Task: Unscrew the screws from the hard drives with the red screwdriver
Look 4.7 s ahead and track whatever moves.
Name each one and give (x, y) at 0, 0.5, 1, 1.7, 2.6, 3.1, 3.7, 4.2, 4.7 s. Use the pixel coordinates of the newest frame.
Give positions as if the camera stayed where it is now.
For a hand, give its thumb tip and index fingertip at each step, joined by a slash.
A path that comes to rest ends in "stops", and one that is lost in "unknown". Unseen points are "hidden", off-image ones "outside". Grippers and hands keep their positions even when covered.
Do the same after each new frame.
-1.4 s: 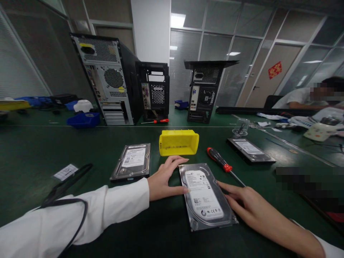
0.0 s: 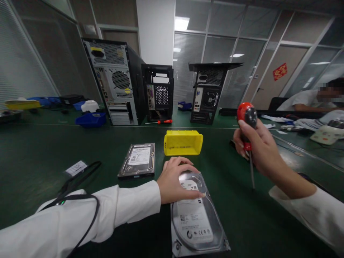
large red and black screwdriver: (248, 136) (238, 146) (229, 148) (228, 148) (222, 148) (220, 149) (221, 151) (222, 150) (225, 150)
left hand: (205, 200)/(200, 175) (213, 213)/(212, 196) stops
right hand: (240, 125)/(237, 127) (243, 129)/(234, 127) (230, 132)/(224, 132) (231, 133)/(230, 141) (220, 138)/(222, 130) (232, 122)/(222, 114) (232, 118)/(219, 120) (238, 113)/(217, 121) (244, 109)/(219, 115)

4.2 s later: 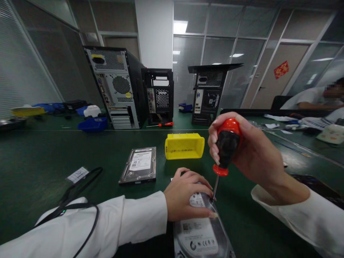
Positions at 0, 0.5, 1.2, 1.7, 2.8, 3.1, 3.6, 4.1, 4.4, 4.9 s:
large red and black screwdriver: (224, 158) (227, 158) (221, 159) (224, 157) (231, 161) (223, 158) (229, 159) (232, 160) (228, 159) (232, 160)
right hand: (240, 119)/(217, 127) (245, 113)/(219, 121) (234, 120)/(214, 126) (240, 113)/(216, 125) (236, 129)/(231, 132) (241, 117)/(215, 122) (249, 110)/(229, 129) (244, 121)/(236, 133) (243, 113)/(226, 131) (256, 108)/(231, 129)

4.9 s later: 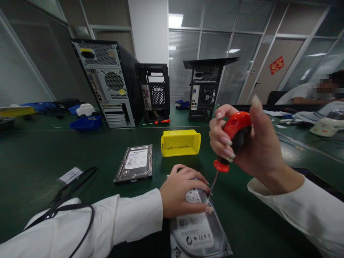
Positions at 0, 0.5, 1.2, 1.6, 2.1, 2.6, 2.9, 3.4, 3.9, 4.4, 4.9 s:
right hand: (251, 99)/(225, 122) (238, 115)/(231, 126) (242, 102)/(232, 127) (243, 104)/(226, 116) (220, 121)/(221, 116) (233, 114)/(219, 122) (235, 108)/(222, 117) (228, 112)/(222, 122) (230, 110)/(217, 118) (234, 106)/(211, 117) (232, 110)/(220, 117)

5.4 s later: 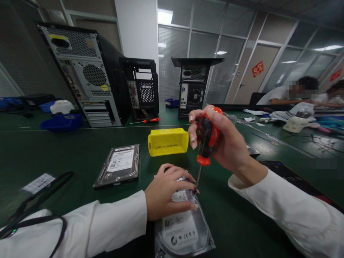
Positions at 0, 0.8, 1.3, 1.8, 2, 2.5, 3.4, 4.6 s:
right hand: (211, 110)/(202, 121) (220, 101)/(203, 119) (225, 101)/(211, 116) (215, 108)/(211, 122) (217, 106)/(209, 117) (218, 106)/(210, 120) (219, 108)/(213, 122) (238, 99)/(211, 115)

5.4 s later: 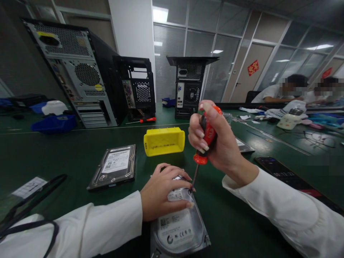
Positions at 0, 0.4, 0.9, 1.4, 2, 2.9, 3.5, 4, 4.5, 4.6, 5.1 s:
large red and black screwdriver: (203, 148) (201, 149) (204, 149) (200, 148) (201, 148) (196, 148) (196, 148) (196, 147) (198, 147) stops
left hand: (193, 208)/(196, 194) (193, 208)/(195, 194) (193, 208)/(196, 195) (193, 208)/(196, 194) (192, 208)/(195, 194) (195, 215)/(194, 184) (206, 233)/(194, 185) (203, 230)/(195, 185) (202, 230)/(192, 180) (203, 230)/(192, 179) (203, 229)/(195, 189)
right hand: (209, 105)/(204, 111) (215, 100)/(201, 118) (205, 108)/(209, 123) (214, 101)/(197, 119) (216, 100)/(193, 113) (206, 101)/(191, 117) (199, 107)/(201, 121) (209, 102)/(192, 115) (215, 99)/(198, 109) (213, 103)/(196, 112) (212, 101)/(201, 115)

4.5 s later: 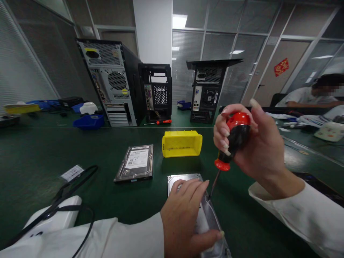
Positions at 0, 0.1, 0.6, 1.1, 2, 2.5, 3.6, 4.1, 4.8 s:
left hand: (223, 240)/(211, 185) (223, 240)/(212, 185) (224, 239)/(215, 195) (222, 238)/(214, 196) (213, 227)/(212, 200) (198, 185)/(188, 192) (189, 170)/(176, 187) unknown
right hand: (248, 106)/(229, 115) (245, 109)/(227, 118) (246, 107)/(232, 121) (233, 116)/(231, 125) (255, 104)/(226, 123) (235, 114)/(235, 127) (234, 112)/(234, 128) (224, 121)/(227, 124) (236, 107)/(224, 125)

